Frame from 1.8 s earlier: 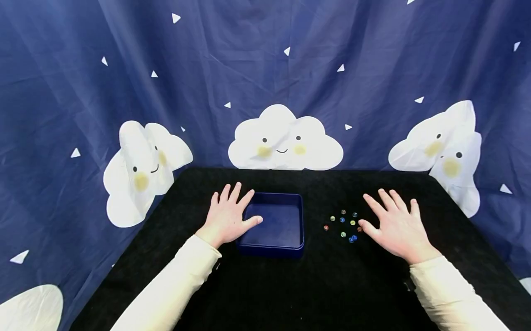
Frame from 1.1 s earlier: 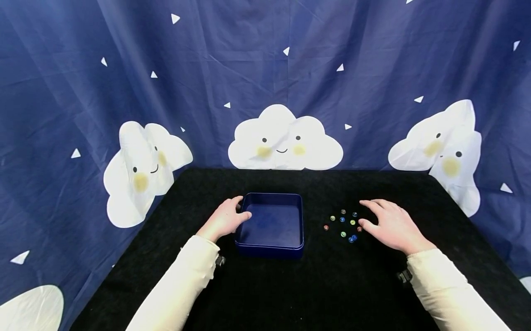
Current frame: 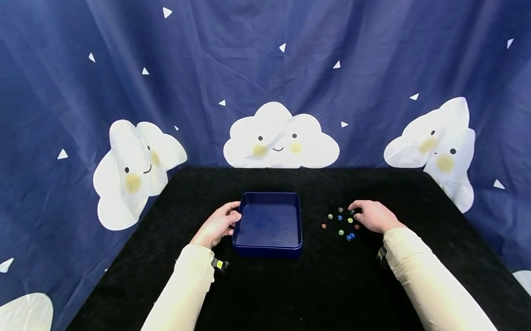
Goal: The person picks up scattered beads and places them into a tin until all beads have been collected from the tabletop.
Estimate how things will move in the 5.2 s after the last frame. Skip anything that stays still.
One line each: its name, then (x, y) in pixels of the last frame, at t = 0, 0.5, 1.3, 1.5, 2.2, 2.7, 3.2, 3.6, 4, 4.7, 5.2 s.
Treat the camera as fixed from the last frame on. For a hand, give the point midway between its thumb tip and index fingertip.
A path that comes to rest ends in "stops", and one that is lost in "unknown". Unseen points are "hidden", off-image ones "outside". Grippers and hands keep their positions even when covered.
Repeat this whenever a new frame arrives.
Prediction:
dark teal glass bead: (352, 212) (348, 209) (309, 208) (301, 209) (269, 211) stops
yellow-green glass bead: (350, 220) (350, 220) (350, 220) (350, 220) (350, 220) (350, 220) (350, 220) (350, 220) (349, 219) (343, 216) (319, 214)
right hand: (352, 213) (348, 209) (308, 210) (300, 211) (306, 211) (335, 210) (349, 215) (349, 222) (348, 222) (343, 219) (318, 215)

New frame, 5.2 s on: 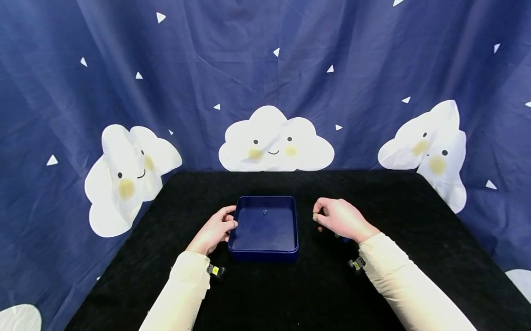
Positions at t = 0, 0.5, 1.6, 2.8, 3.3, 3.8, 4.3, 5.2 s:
yellow-green glass bead: (314, 216) (294, 219) (261, 221) stops
blue glass bead: hidden hidden hidden (337, 221) (327, 220) (310, 222) (297, 227) (259, 227)
right hand: (314, 218) (292, 219) (325, 214) (336, 227) (326, 224) (307, 223) (293, 225) (311, 220)

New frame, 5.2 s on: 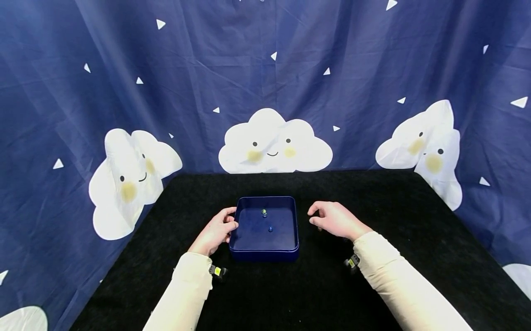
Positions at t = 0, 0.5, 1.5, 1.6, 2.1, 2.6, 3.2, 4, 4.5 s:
brown glass bead: (336, 211) (336, 211) (336, 211) (335, 213) (336, 216) (327, 215) (308, 212) (253, 217) (253, 217)
right hand: (310, 219) (333, 211) (337, 215) (337, 216) (336, 220) (326, 218) (308, 216) (295, 216) (304, 217)

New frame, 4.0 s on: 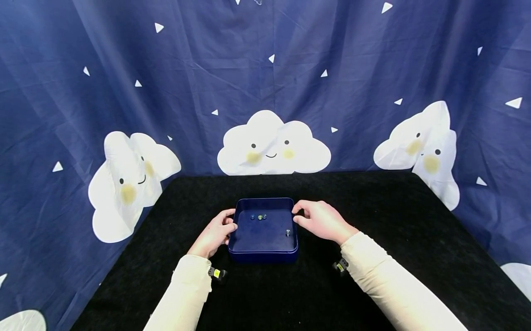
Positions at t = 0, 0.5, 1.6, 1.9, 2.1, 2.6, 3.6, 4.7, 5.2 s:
red glass bead: hidden hidden (351, 228) (351, 228) (351, 228) (351, 231) (332, 224) (298, 223) (288, 223)
right hand: (294, 217) (302, 218) (343, 220) (351, 225) (353, 229) (352, 234) (333, 227) (297, 224) (286, 224)

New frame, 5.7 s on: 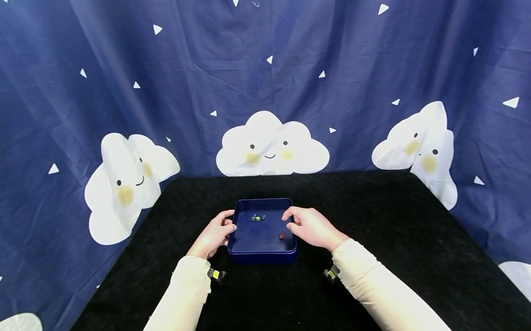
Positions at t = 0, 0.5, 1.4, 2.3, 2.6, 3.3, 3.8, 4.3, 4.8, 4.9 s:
blue glass bead: hidden hidden hidden (346, 239) (347, 238) (333, 232) (317, 227) (297, 224) (289, 224) (288, 225)
right hand: (285, 223) (299, 225) (335, 228) (347, 242) (347, 240) (333, 235) (316, 229) (296, 227) (286, 226) (286, 226)

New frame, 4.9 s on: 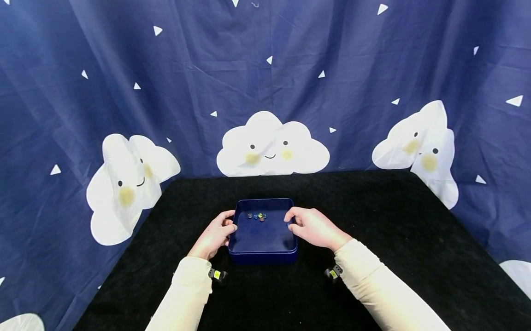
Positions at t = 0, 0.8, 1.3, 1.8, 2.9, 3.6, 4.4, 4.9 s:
blue glass bead: (289, 225) (260, 219) stops
blue glass bead: hidden hidden hidden hidden (339, 236) (312, 230) (292, 228) (288, 226)
right hand: (287, 226) (307, 227) (322, 228) (333, 234) (339, 241) (312, 232) (290, 230) (286, 227)

